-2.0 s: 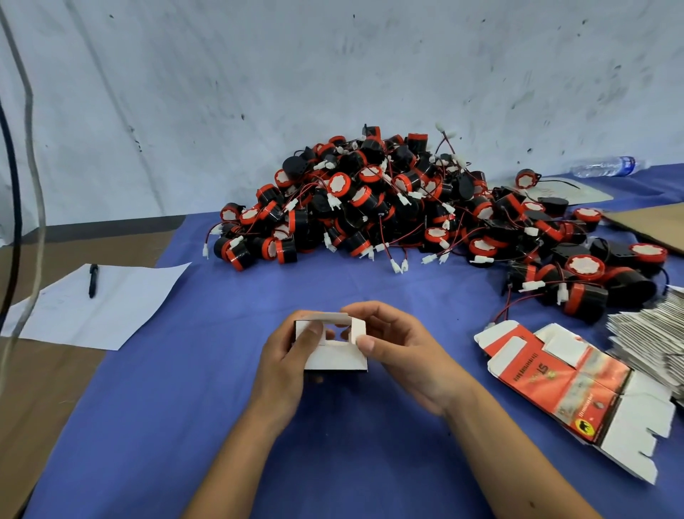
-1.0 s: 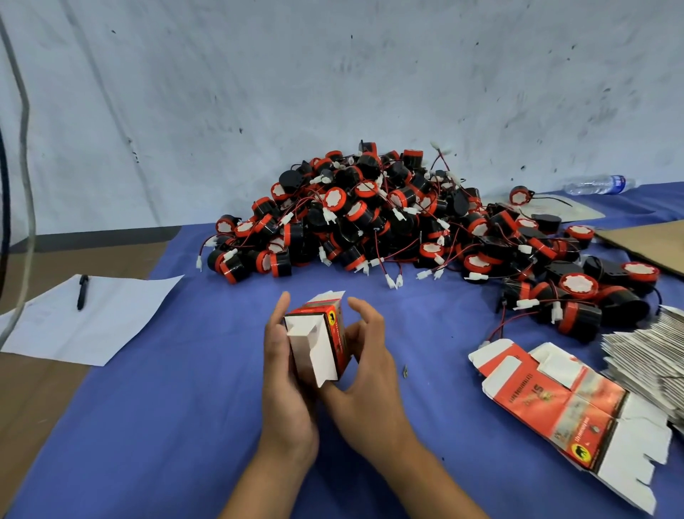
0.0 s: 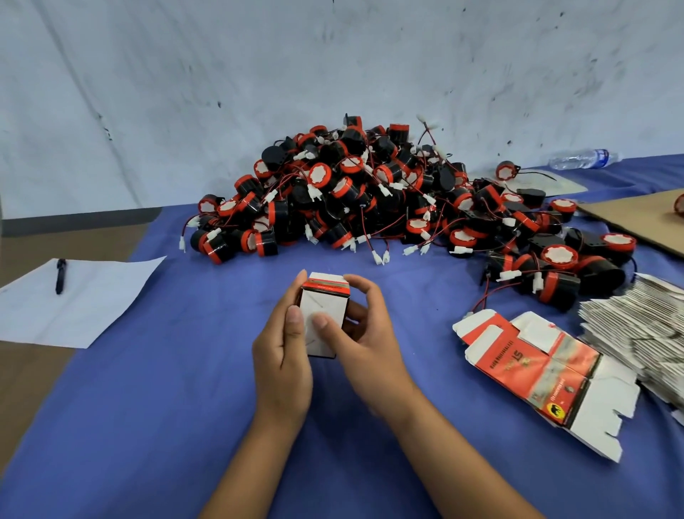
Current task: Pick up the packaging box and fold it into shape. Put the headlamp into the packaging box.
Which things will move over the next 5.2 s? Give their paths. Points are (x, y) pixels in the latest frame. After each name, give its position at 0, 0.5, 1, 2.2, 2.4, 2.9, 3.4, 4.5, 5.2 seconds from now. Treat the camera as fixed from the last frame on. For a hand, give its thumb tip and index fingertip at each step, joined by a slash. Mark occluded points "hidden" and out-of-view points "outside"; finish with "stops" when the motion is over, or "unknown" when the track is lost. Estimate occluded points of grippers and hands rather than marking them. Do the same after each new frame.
red and white packaging box: (324, 315) (305, 317) (327, 305) (279, 326) (276, 322) (289, 360) (288, 340) (298, 325) (299, 317)
black and red headlamp: (559, 290) (559, 290) (559, 290) (327, 339) (320, 350) (246, 315) (283, 325) hidden hidden
left hand: (291, 307)/(298, 274) (271, 303)/(285, 276) (305, 304)/(300, 292) (256, 324)/(252, 334) (251, 324)/(250, 326) (275, 340)/(281, 342) (268, 311)/(292, 335) (310, 325)/(306, 327) (295, 326)/(299, 340)
right hand: (318, 316)/(339, 282) (319, 327)/(334, 283) (331, 351)/(299, 298) (297, 350)/(344, 319) (297, 364)/(342, 332) (245, 341)/(257, 291) (300, 336)/(299, 307) (317, 326)/(316, 331) (288, 311)/(295, 338)

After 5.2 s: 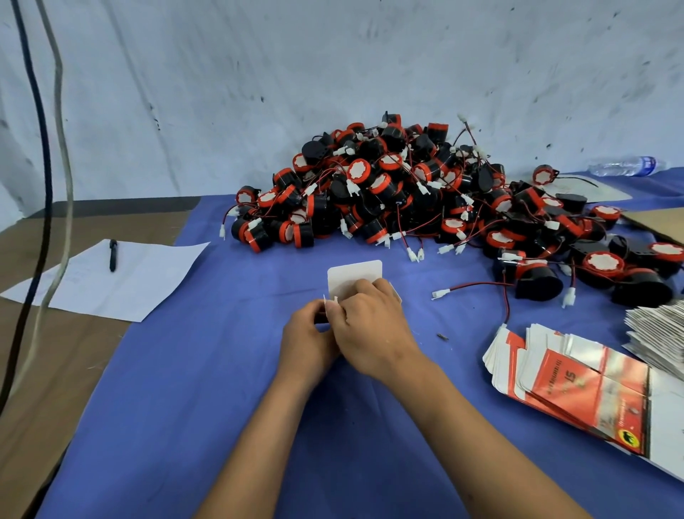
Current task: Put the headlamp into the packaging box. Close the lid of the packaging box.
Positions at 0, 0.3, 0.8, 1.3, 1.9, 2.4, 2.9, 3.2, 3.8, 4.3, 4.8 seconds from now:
red and white packaging box: (342, 305) (349, 318) (347, 315) (362, 335) (363, 334) (359, 333) (366, 334) (366, 335) (368, 331) stops
left hand: (340, 313)/(342, 328) (355, 340)/(353, 316) (358, 346)/(353, 314) (345, 311)/(348, 307) (357, 339)/(357, 322) (359, 342)/(358, 320) (357, 365)/(358, 297) (360, 360)/(356, 294) (347, 327)/(351, 326) (353, 341)/(355, 334) (352, 328)/(352, 331)
right hand: (332, 299)/(336, 326) (343, 316)/(329, 314) (347, 324)/(346, 334) (368, 319)/(363, 301) (360, 345)/(356, 316) (363, 339)/(360, 311) (377, 314)/(364, 302) (373, 333)/(373, 320) (381, 328)/(380, 316) (391, 332)/(380, 321) (395, 361)/(387, 333)

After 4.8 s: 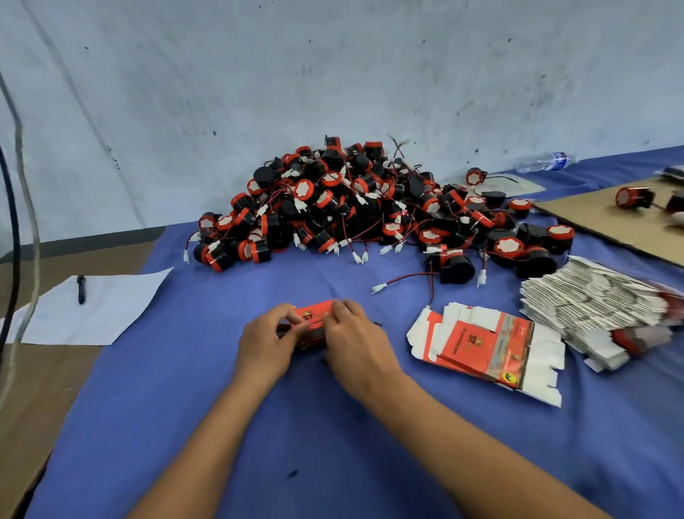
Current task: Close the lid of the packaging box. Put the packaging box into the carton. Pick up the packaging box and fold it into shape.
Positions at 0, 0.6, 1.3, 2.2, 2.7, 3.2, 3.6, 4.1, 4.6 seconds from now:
red and white packaging box: (312, 324) (309, 326) outside hidden hidden hidden hidden hidden hidden
red and white packaging box: (495, 349) (495, 349) (495, 349) (476, 333) (364, 292) (301, 325) (322, 318) (330, 299) (320, 308)
left hand: (298, 324)/(296, 326) (332, 328)/(299, 307) outside (444, 293)/(434, 304) (337, 262)/(368, 285) (294, 298)/(306, 310) (305, 288)/(331, 300) (337, 308)/(331, 275) (339, 324)/(327, 278)
right hand: (336, 347)/(328, 324) (332, 316)/(341, 314) outside (472, 365)/(482, 273) (363, 258)/(338, 293) (300, 338)/(317, 271) (325, 308)/(327, 278) (346, 280)/(343, 266) (329, 306)/(334, 294)

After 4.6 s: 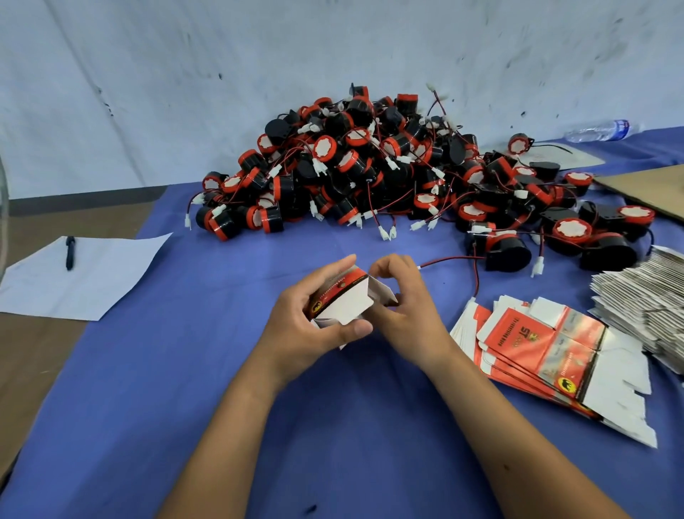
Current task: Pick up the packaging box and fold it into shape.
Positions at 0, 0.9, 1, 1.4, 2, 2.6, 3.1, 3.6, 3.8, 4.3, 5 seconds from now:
red and white packaging box: (347, 297) (345, 292) (344, 292) (336, 292) (350, 265) (294, 284) (331, 289) (354, 285) (354, 281) (349, 264) (365, 307)
left hand: (374, 322)/(356, 258) (317, 277)/(336, 265) (306, 274)/(333, 258) (336, 285)/(336, 260) (309, 272)/(305, 244) (299, 281)/(283, 258) (323, 274)/(323, 241) (326, 280)/(335, 253) (319, 276)/(328, 251) (302, 273)/(312, 260) (331, 280)/(349, 300)
right hand: (357, 294)/(363, 278) (330, 306)/(346, 265) (333, 305)/(347, 264) (330, 311)/(340, 252) (368, 265)/(359, 247) (312, 298)/(312, 278) (327, 296)/(342, 291) (356, 281)/(351, 267) (354, 284)/(354, 267) (355, 305)/(347, 294) (502, 269)/(497, 246)

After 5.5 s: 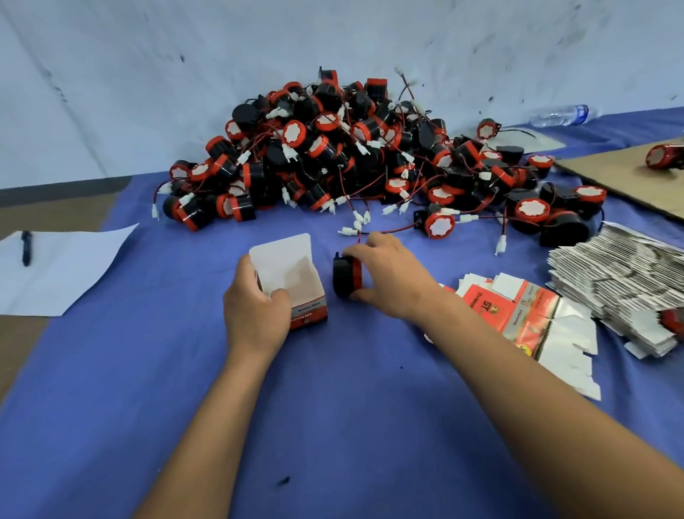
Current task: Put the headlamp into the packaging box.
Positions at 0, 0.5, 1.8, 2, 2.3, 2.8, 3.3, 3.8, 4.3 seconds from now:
red and white packaging box: (292, 289) (301, 304) (298, 287) (299, 287) (298, 287) (292, 272) (298, 277) (307, 280) (319, 292)
black and red headlamp: (348, 275) (261, 254) (290, 284) (295, 286) hidden hidden hidden hidden (316, 291)
left hand: (270, 290)/(270, 267) (274, 280)/(279, 274) (303, 279)/(296, 272) (288, 283)/(297, 270) (305, 279)/(300, 273) (288, 286)/(293, 293) (297, 288)/(296, 289) (320, 313)/(311, 290) (304, 313)/(305, 280)
right hand: (351, 291)/(349, 261) (257, 265)/(277, 264) (320, 269)/(309, 262) (325, 270)/(315, 271) (312, 266)/(304, 266) (286, 267)/(291, 280) (297, 273)/(298, 294) (314, 283)/(318, 300) (331, 274)/(325, 277)

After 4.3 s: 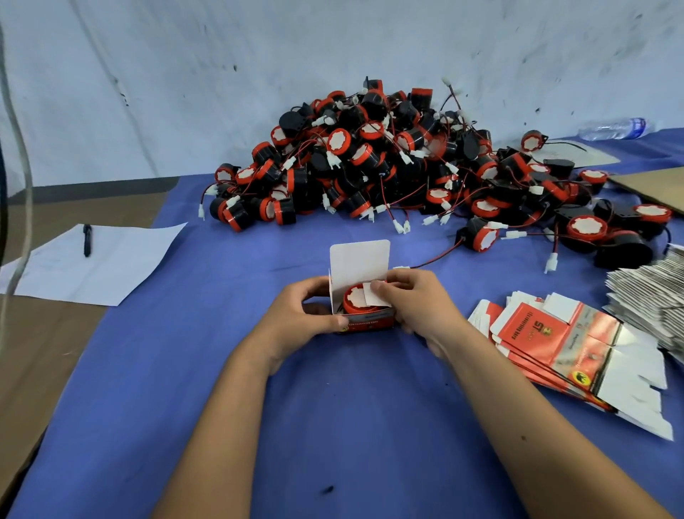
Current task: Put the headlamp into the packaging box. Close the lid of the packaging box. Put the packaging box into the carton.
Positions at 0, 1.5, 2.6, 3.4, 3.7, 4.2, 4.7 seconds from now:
red and white packaging box: (362, 300) (342, 299) (352, 290) outside hidden hidden hidden
left hand: (347, 320)/(348, 287) (350, 321)/(338, 268) (336, 305)/(345, 287) outside unknown
right hand: (374, 283)/(368, 285) (354, 280)/(340, 273) (373, 306)/(359, 299) outside unknown

